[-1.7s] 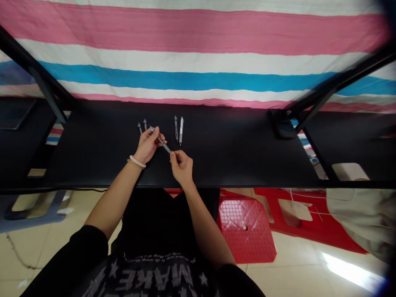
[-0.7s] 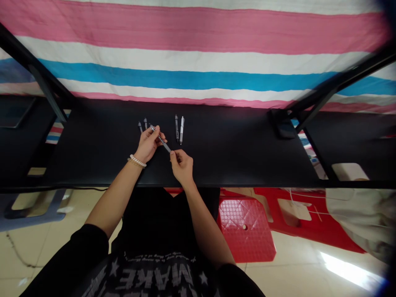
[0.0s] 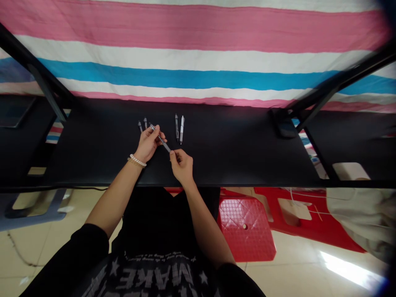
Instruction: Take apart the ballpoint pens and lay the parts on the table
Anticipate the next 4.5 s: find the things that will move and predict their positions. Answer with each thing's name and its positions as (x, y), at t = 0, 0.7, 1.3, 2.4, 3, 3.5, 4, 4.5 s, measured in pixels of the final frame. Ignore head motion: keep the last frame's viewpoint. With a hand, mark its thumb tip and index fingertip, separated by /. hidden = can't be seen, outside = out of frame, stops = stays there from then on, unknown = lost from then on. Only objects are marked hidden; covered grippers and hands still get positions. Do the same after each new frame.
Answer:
left hand: (162, 124)/(159, 132) (162, 124)/(159, 132) (161, 124)/(159, 133) (161, 124)/(160, 133) (167, 131)/(161, 132) stops
right hand: (171, 151)/(170, 157) (171, 151)/(170, 158) (170, 152)/(169, 159) (171, 151)/(170, 158) (175, 149)/(173, 147) stops

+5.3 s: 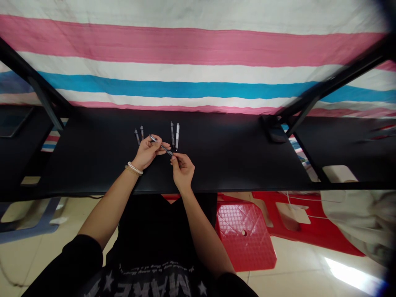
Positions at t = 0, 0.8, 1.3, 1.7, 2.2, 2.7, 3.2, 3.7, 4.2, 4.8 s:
grey ballpoint pen: (164, 148) (165, 150) (165, 150) (164, 147) (165, 149) (164, 148) (163, 148) (164, 150) (152, 153) (147, 153)
left hand: (163, 140)/(160, 142) (164, 142)/(161, 143) (163, 141)/(160, 142) (158, 135)/(155, 138) (164, 142)/(161, 143) (162, 139)/(158, 141) (162, 139)/(159, 142) (163, 140)/(160, 143) (144, 127)/(147, 144) (136, 131)/(138, 143)
right hand: (173, 156)/(172, 154) (171, 157)/(170, 153) (173, 156)/(171, 153) (176, 156)/(175, 154) (172, 156)/(173, 152) (170, 156)/(171, 154) (170, 155)/(168, 156) (172, 155)/(167, 161) (164, 159)/(164, 170) (167, 157)/(164, 167)

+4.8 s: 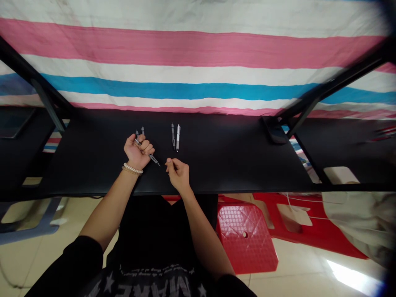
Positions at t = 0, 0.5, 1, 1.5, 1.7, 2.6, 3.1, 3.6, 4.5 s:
grey ballpoint pen: (148, 153) (148, 153) (152, 149) (159, 148) (160, 148) (158, 146) (161, 149) stops
left hand: (137, 132)/(139, 144) (137, 135)/(139, 141) (150, 140)/(142, 136) (164, 147)/(162, 141) (166, 149)/(165, 139) (163, 150)/(164, 139) (165, 150)/(167, 145) (165, 151)/(167, 147) (164, 152)/(167, 149)
right hand: (168, 158)/(165, 168) (167, 159)/(166, 169) (175, 157)/(173, 159) (172, 159)/(171, 161) (172, 159)/(170, 162) stops

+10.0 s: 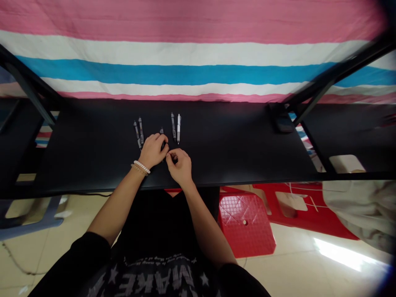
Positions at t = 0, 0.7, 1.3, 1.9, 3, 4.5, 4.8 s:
left hand: (166, 145)/(168, 144) (166, 145)/(167, 144) (166, 144)/(168, 144) (172, 140)/(171, 135) (168, 135)/(159, 130) (163, 131)/(156, 130) (166, 134)/(159, 130)
right hand: (169, 154)/(167, 158) (168, 155)/(167, 158) (169, 155)/(167, 158) (175, 150)/(171, 148) (176, 148)/(176, 142) (176, 150)/(175, 147) (176, 151)/(174, 148)

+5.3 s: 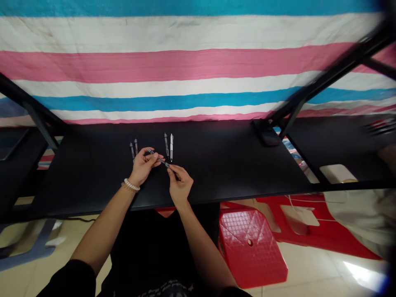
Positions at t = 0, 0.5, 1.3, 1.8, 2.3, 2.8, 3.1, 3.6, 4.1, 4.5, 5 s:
grey ballpoint pen: (161, 161) (162, 160) (160, 160) (160, 160) (159, 159) (159, 159) (158, 159) (159, 159) (157, 159) (150, 165) (145, 169)
left hand: (159, 154)/(154, 150) (159, 154)/(154, 150) (161, 156)/(157, 146) (161, 155)/(153, 143) (158, 154)/(149, 142) (157, 153)/(149, 142) (158, 153)/(149, 142) (158, 153)/(150, 142) (158, 154)/(155, 145) (145, 145)/(150, 151) (137, 147)/(138, 156)
right hand: (170, 168)/(167, 166) (168, 167)/(170, 161) (169, 166)/(165, 171) (171, 165)/(164, 173) (166, 167)/(165, 166) (164, 168)/(164, 167) (164, 168)/(163, 169) (164, 168)/(164, 165) (166, 168)/(161, 176) stops

